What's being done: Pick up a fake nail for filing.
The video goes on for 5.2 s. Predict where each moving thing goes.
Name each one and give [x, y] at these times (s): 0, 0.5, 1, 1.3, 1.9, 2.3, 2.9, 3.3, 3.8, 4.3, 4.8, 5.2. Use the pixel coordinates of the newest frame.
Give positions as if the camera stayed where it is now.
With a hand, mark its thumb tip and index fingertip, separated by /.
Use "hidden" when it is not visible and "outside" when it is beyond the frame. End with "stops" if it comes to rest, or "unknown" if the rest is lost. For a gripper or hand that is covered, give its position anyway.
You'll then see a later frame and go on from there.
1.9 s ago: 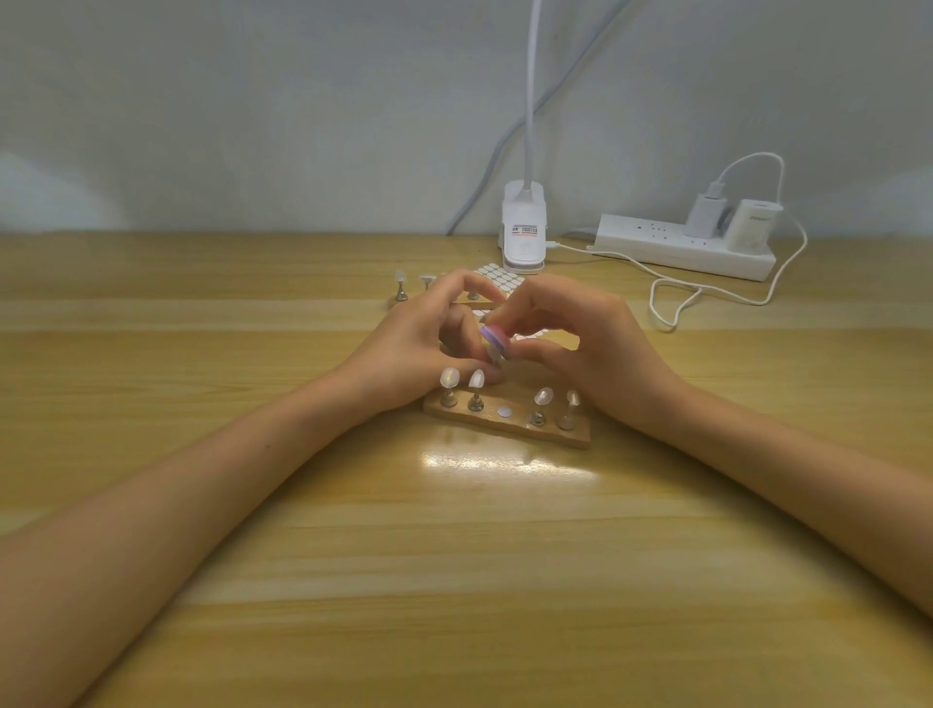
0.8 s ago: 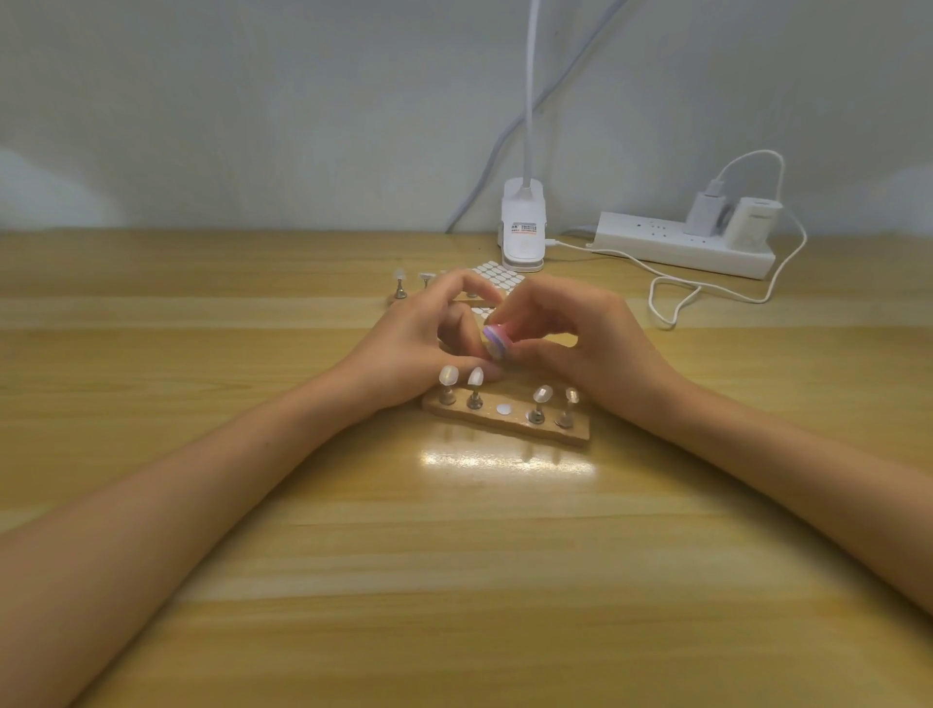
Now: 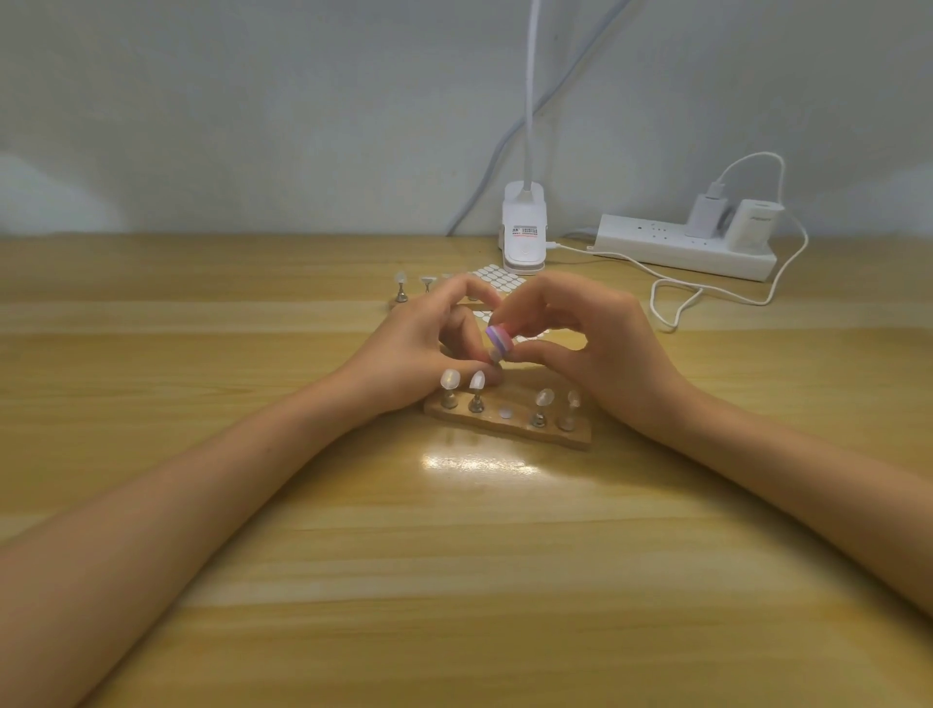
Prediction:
pink and purple nail buffer block: [497, 342] [500, 343] [503, 334] [500, 343] [501, 335] [501, 336] [498, 347] [497, 348] [530, 304] [512, 325] [500, 350] [519, 344]
right hand: [502, 349]/[507, 329] [501, 349]/[515, 330] [506, 343]/[524, 325] [510, 353]/[524, 334] [511, 345]/[521, 329] [506, 342]/[518, 326] [498, 349]/[504, 330] [500, 349]/[504, 335] [526, 304]/[530, 286] [512, 329]/[510, 309] [498, 347]/[497, 333] [514, 345]/[517, 329]

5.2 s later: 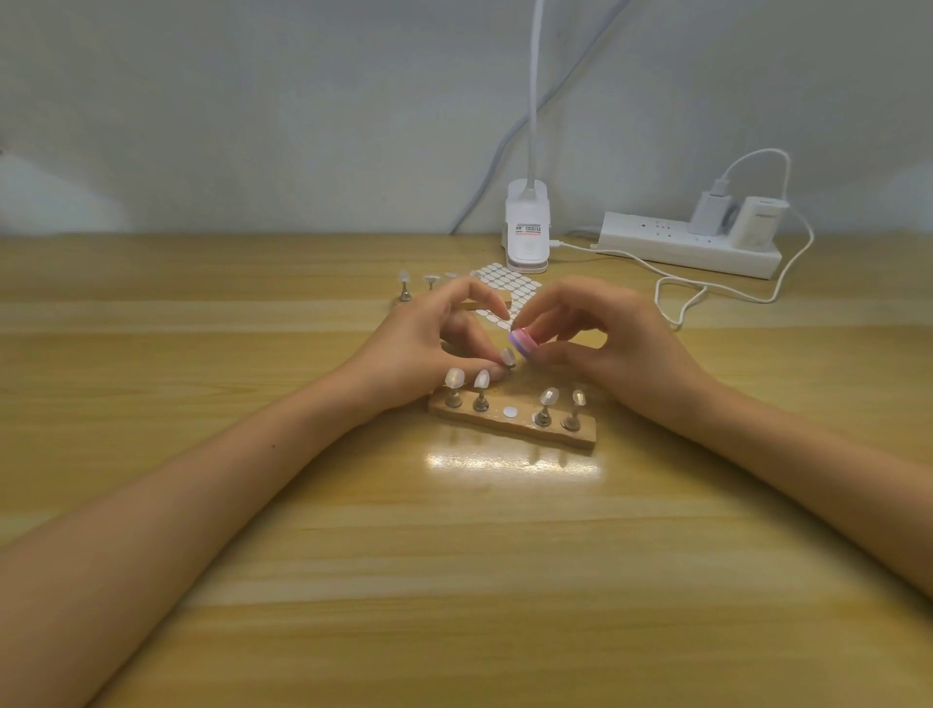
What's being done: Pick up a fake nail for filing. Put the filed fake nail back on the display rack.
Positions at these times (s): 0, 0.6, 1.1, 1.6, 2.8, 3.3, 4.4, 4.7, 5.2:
pink and purple nail buffer block: [523, 343] [521, 346] [539, 315] [542, 318] [551, 294] [533, 318] [521, 323] [520, 325] [510, 343]
fake nail on metal stand: [507, 359] [507, 358] [480, 298] [514, 397] hidden [499, 402] stops
fake nail on metal stand: [545, 407] [545, 407] [545, 407] [545, 407] [542, 413] [501, 323] [508, 358] stops
left hand: [506, 377]/[505, 320] [506, 380]/[508, 320] [508, 314]/[493, 241] [524, 397]/[542, 325] [559, 401]/[589, 330] [505, 332]/[489, 270] [507, 371]/[502, 282] [510, 368]/[509, 279] [505, 365]/[499, 285]
right hand: [518, 344]/[520, 328] [517, 350]/[520, 332] [542, 318]/[538, 295] [544, 328]/[537, 302] [557, 307]/[549, 287] [533, 323]/[530, 305] [522, 332]/[521, 308] [521, 334]/[519, 307] [510, 345]/[506, 336]

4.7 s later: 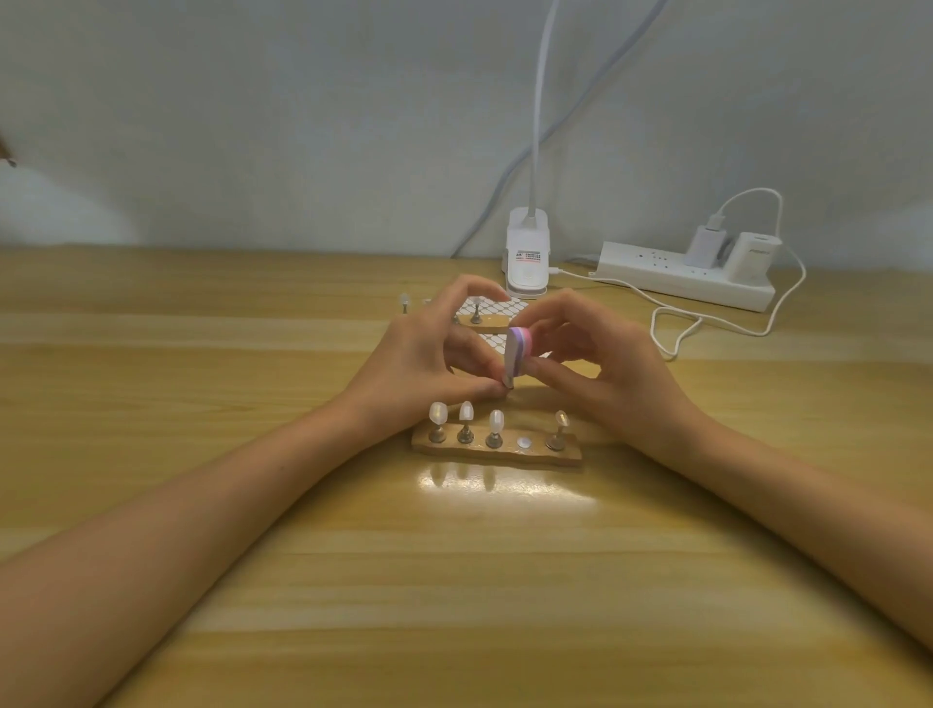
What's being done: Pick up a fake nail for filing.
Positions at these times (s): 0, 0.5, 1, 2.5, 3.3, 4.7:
pink and purple nail buffer block: [518, 352] [507, 369] [513, 367] [509, 379] [518, 364] [511, 369]
left hand: [507, 393]/[508, 305] [502, 390]/[498, 311] [501, 389]/[494, 317] [512, 387]/[495, 327] [504, 390]/[493, 332] [503, 389]/[489, 337]
right hand: [519, 361]/[517, 334] [507, 371]/[503, 362] [509, 374]/[514, 366] [510, 383]/[509, 370] [513, 376]/[519, 366] [509, 374]/[507, 356]

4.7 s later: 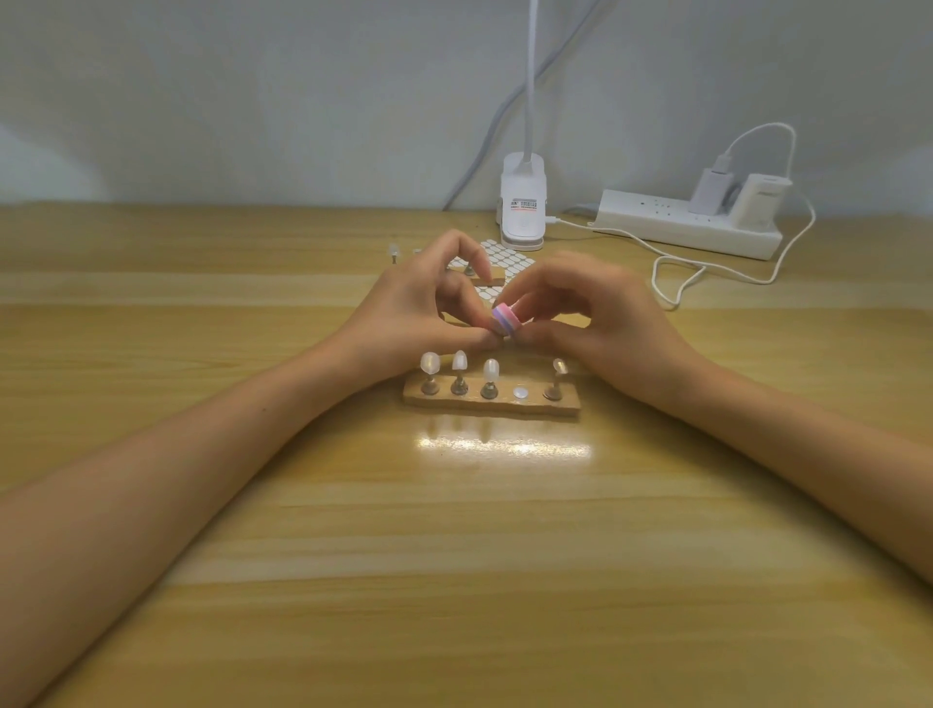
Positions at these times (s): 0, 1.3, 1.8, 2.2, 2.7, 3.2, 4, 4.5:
pink and purple nail buffer block: [506, 318] [512, 309] [528, 291] [493, 318] [493, 318] [504, 314] stops
right hand: [504, 323]/[502, 305] [512, 315]/[515, 306] [525, 299]/[528, 282] [497, 320]/[497, 312] [496, 323]/[498, 317] [505, 319]/[499, 309] [503, 324]/[497, 312] [507, 316]/[500, 303]

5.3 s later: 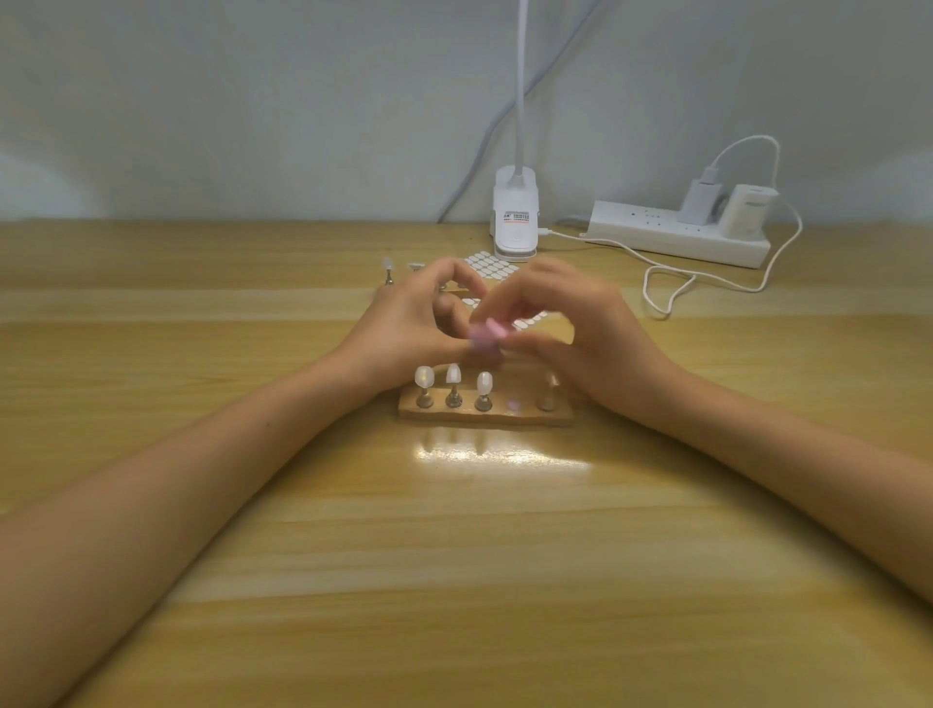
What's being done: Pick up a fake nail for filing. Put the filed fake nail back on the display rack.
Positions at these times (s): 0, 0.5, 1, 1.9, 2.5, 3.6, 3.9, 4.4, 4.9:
pink and purple nail buffer block: [488, 334] [486, 339] [498, 325] [491, 325] [488, 326] [533, 279] [528, 281] [532, 268] [537, 276]
fake nail on metal stand: hidden hidden [490, 338] [489, 340] hidden [516, 361] [522, 391] stops
shiny fake nail on metal stand: [550, 391] [550, 391] [550, 391] [550, 391] [550, 391] [550, 391] [550, 391] [557, 391] [488, 331]
left hand: [501, 351]/[485, 300] [501, 350]/[485, 302] [501, 355]/[487, 303] [500, 358]/[485, 304] [498, 357]/[483, 304] [531, 378]/[532, 301] [545, 400]/[551, 329] [580, 393]/[575, 318] [501, 347]/[496, 277]
right hand: [494, 335]/[490, 320] [494, 345]/[487, 327] [499, 334]/[493, 320] [498, 331]/[489, 319] [499, 331]/[487, 318] [534, 282]/[527, 268] [532, 288]/[528, 271] [537, 279]/[530, 265] [536, 274]/[537, 261]

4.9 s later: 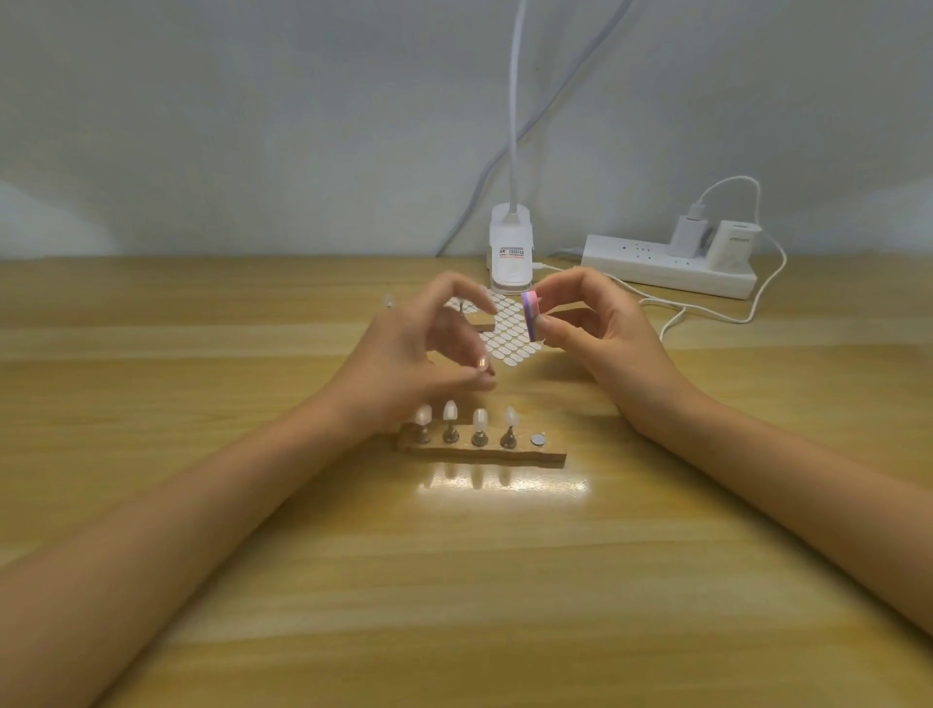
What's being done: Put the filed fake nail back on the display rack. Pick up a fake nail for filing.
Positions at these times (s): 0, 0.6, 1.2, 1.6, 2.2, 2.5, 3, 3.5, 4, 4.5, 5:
pink and purple nail buffer block: [531, 314] [498, 352] [498, 363] [486, 365] [482, 374] [490, 363] [498, 351] [483, 373] [482, 365] [492, 361] [483, 367]
left hand: [496, 382]/[491, 316] [486, 389]/[480, 319] [488, 393]/[472, 331] [494, 386]/[479, 325] [494, 383]/[482, 323] [491, 386]/[482, 326] stops
right hand: [529, 312]/[530, 298] [496, 349]/[496, 339] [496, 363]/[496, 353] [490, 371]/[490, 358] [490, 370]/[494, 360] [492, 367]/[492, 357] [493, 363]/[494, 354] [488, 372]/[490, 358] [485, 368]/[490, 357] stops

